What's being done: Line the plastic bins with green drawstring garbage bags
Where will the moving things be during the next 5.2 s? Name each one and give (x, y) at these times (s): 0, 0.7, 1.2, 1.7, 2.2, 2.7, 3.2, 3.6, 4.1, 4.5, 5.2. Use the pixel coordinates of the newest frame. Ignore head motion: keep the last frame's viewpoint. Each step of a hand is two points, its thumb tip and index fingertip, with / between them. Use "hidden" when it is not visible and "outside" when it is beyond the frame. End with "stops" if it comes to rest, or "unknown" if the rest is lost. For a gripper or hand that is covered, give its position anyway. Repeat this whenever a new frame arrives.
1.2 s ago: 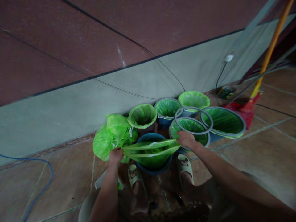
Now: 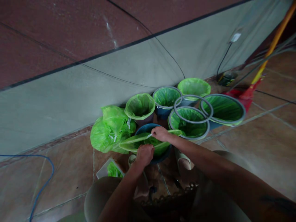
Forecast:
green drawstring garbage bag: (151, 143) (150, 144) (153, 143) (150, 140) (149, 142) (146, 139) (144, 145) (144, 146) (147, 140) (148, 143) (146, 147)
left hand: (154, 149)/(153, 152) (153, 165)/(154, 156) (149, 140)/(150, 143) (132, 133)/(135, 134) (123, 126)/(126, 129) (123, 121)/(125, 125) (130, 120)/(130, 125) (123, 121)/(123, 125) (159, 134)/(158, 128) (156, 136)/(156, 129) (148, 121)/(151, 121)
right hand: (152, 135)/(152, 136) (152, 130)/(152, 131) (150, 128)/(149, 129) (159, 113)/(158, 116) (161, 114)/(161, 117) (152, 119)/(155, 121) (136, 137)/(135, 133) (140, 135)/(139, 131) (153, 112)/(152, 116) (157, 105)/(156, 109) (143, 136)/(142, 135)

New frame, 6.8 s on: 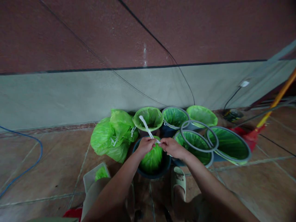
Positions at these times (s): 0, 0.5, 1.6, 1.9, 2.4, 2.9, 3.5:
right hand: (160, 145)/(161, 149) (159, 149)/(158, 149) (161, 138)/(158, 138) (160, 139)/(157, 138) (159, 145)/(159, 141) (167, 135)/(165, 136) (168, 132)/(165, 132)

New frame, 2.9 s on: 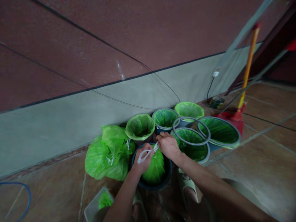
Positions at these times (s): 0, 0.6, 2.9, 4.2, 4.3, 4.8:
left hand: (154, 151)/(152, 154) (152, 151)/(150, 153) (150, 147)/(150, 151) (152, 153)/(149, 151) (151, 152)/(149, 149) (150, 149)/(147, 143)
right hand: (160, 141)/(158, 142) (161, 137)/(158, 137) (155, 145)/(156, 151) (155, 155)/(154, 158) (156, 154)/(154, 156) (151, 150)/(150, 154)

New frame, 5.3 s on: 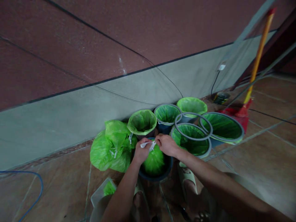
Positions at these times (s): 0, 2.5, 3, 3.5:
green drawstring garbage bag: (154, 160) (151, 140) (150, 144) (149, 149)
left hand: (152, 143)/(151, 145) (138, 144)/(141, 141) (142, 153)/(141, 144) unknown
right hand: (158, 141)/(156, 144) (163, 123)/(154, 131) (155, 130)/(154, 133) (151, 135)/(151, 137)

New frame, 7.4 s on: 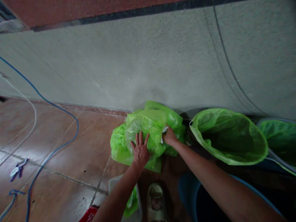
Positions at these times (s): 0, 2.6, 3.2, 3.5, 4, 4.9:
green drawstring garbage bag: (147, 131) outside stops
green drawstring garbage bag: (131, 201) (131, 201) (130, 208) hidden hidden hidden
left hand: (150, 152)/(149, 134) outside (128, 199)/(127, 197) unknown
right hand: (161, 133)/(163, 123) outside outside unknown

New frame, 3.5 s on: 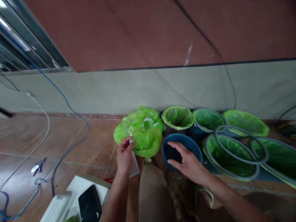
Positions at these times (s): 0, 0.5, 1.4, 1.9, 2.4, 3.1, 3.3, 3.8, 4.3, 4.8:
green drawstring garbage bag: (147, 142) (207, 170) (288, 216) outside outside (288, 176) (276, 178) (279, 188) (263, 180) (232, 173)
left hand: (135, 143)/(133, 140) (165, 155)/(166, 144) (239, 154)/(225, 167) (198, 158)/(202, 150) (237, 133)/(223, 132) (193, 134)/(191, 134) (211, 155)/(203, 147) (179, 141)/(181, 144) (183, 139)/(183, 133) (160, 142)/(164, 139)
right hand: (171, 159)/(167, 144) (285, 165)/(270, 160) outside outside unknown

